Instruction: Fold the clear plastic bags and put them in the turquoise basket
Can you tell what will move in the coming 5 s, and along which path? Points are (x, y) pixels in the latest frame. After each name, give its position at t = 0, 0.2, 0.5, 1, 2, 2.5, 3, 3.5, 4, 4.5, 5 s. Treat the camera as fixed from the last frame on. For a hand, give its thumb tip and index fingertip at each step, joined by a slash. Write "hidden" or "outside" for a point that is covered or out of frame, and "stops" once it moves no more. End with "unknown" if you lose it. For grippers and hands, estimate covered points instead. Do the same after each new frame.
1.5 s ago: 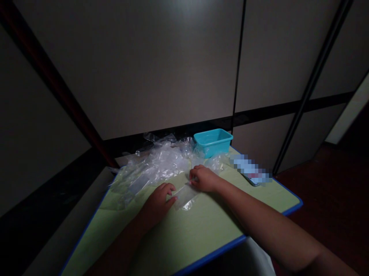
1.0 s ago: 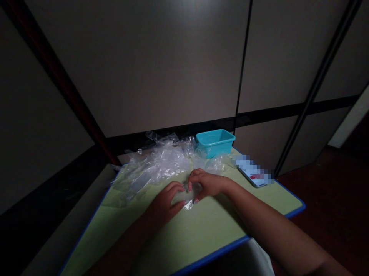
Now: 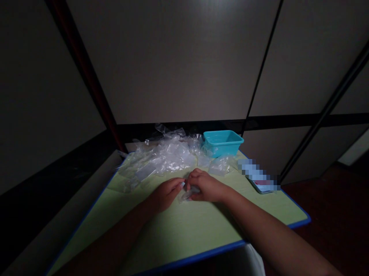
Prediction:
left hand: (183, 185)/(187, 183) (183, 185)/(187, 182) (183, 184)/(188, 183) (181, 188)/(188, 185) (181, 190)/(185, 192) (183, 192)/(186, 192) (182, 190)/(184, 192) (177, 195)/(188, 187) (182, 193)/(185, 193) (177, 194)/(185, 195) (166, 182)/(175, 177)
right hand: (191, 201)/(188, 191) (191, 202)/(187, 193) (190, 197)/(190, 196) (192, 193)/(190, 194) (190, 194)/(190, 191) (191, 194)/(189, 191) (198, 197)/(197, 190) (194, 194)/(192, 191) (191, 197)/(193, 192) (194, 189)/(197, 188) (193, 198)/(194, 195)

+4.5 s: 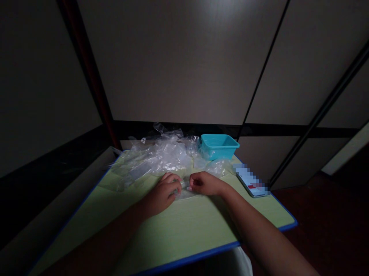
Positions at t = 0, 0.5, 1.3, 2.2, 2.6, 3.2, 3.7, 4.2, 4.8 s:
small clear plastic bag: (184, 190) (179, 191) (194, 188) stops
left hand: (172, 195)/(180, 196) (162, 182)/(171, 177) (184, 199)/(194, 183) (184, 203)/(194, 190) (183, 197)/(190, 188) (185, 202)/(190, 194) (186, 203)/(191, 195) (187, 204)/(194, 193) (190, 207)/(196, 194)
right hand: (190, 191)/(193, 190) (188, 199)/(189, 196) (203, 175)/(204, 178) (198, 183)/(201, 189) (200, 182)/(200, 184) (198, 182)/(200, 184) (197, 180)/(197, 181) stops

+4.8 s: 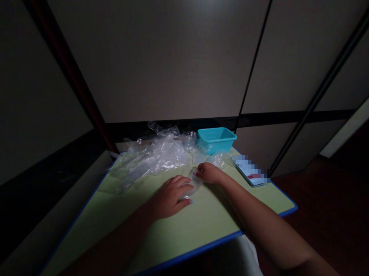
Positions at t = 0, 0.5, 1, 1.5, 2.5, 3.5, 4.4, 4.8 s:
small clear plastic bag: (193, 184) (194, 183) (194, 183) (193, 183) (190, 185) (191, 183) (188, 182) (184, 184)
left hand: (191, 203)/(196, 190) (192, 203)/(196, 191) (191, 199)/(195, 190) (191, 200)/(195, 190) (192, 200)/(194, 191) (192, 202)/(195, 192) (186, 187)/(189, 185) (175, 173)/(178, 181)
right hand: (195, 174)/(199, 175) (195, 174)/(199, 175) (198, 173)/(201, 174) (197, 172)/(200, 173) (185, 175)/(191, 179) (191, 193)/(185, 176) (192, 183)/(190, 169) (193, 189)/(188, 169)

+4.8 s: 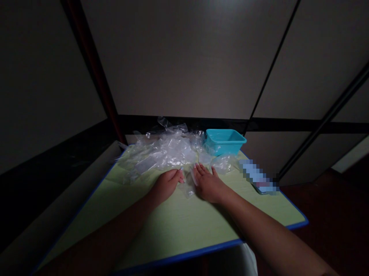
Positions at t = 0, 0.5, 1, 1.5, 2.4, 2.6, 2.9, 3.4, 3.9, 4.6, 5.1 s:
left hand: (182, 170)/(184, 179) (182, 171)/(183, 179) (184, 177)/(182, 183) (184, 178)/(183, 183) (189, 190)/(194, 181) (190, 194)/(196, 183) (191, 196)/(199, 183) (193, 197)/(201, 185) (192, 200)/(200, 185) (193, 202)/(200, 188) (191, 192)/(195, 187)
right hand: (198, 188)/(193, 168) (195, 190)/(190, 169) (194, 188)/(185, 170) (199, 186)/(193, 168) (199, 182)/(193, 167) (200, 182)/(192, 167) (200, 181)/(193, 167) (200, 181)/(193, 167) (199, 182)/(193, 167) (196, 183)/(189, 169) (198, 185)/(189, 168)

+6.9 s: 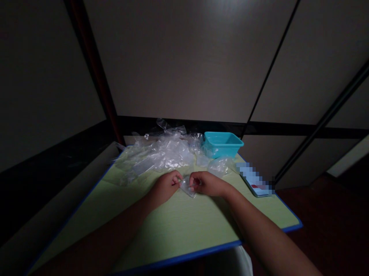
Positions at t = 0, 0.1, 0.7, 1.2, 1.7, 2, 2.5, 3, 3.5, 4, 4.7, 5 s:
small clear plastic bag: (187, 186) (186, 187) (187, 189) (191, 187) (192, 187) (191, 188) (190, 189) (192, 189) (190, 190) (192, 193) stops
left hand: (180, 184)/(183, 181) (179, 185)/(182, 181) (182, 187)/(187, 184) (183, 188)/(189, 181) (183, 188)/(189, 180) (183, 188)/(188, 182) (184, 188)/(186, 186) (184, 189)/(189, 181) (182, 184)/(181, 181) (183, 189)/(187, 173) (184, 191)/(192, 184) (185, 193)/(189, 187)
right hand: (193, 190)/(192, 189) (193, 191)/(191, 192) (193, 197)/(189, 197) (193, 173)/(192, 173) (195, 163)/(192, 174) (195, 165)/(190, 178) (193, 168)/(188, 189) (206, 156)/(192, 176) (203, 159)/(193, 182) (203, 160)/(197, 184) (208, 155)/(197, 176) (198, 163)/(191, 187)

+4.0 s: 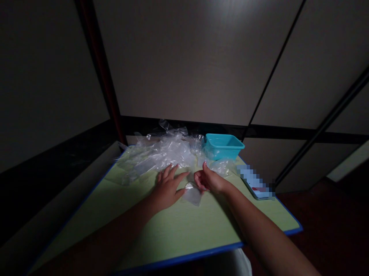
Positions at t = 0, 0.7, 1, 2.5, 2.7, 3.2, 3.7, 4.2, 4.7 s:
small clear plastic bag: (193, 194) (194, 193) (192, 194) (184, 183) (183, 185) (187, 185) (179, 184) stops
left hand: (184, 189)/(188, 174) (185, 192)/(193, 185) (185, 194)/(190, 188) (179, 188)/(186, 176) (175, 179)/(179, 167) (178, 179)/(181, 168) (175, 173)/(176, 162) stops
right hand: (205, 161)/(199, 185) (210, 156)/(198, 177) (200, 164)/(192, 188) (182, 191)/(183, 174) (181, 193)/(182, 174) (192, 175)/(193, 160) (181, 189)/(180, 171) (176, 200)/(175, 180) (181, 191)/(177, 173)

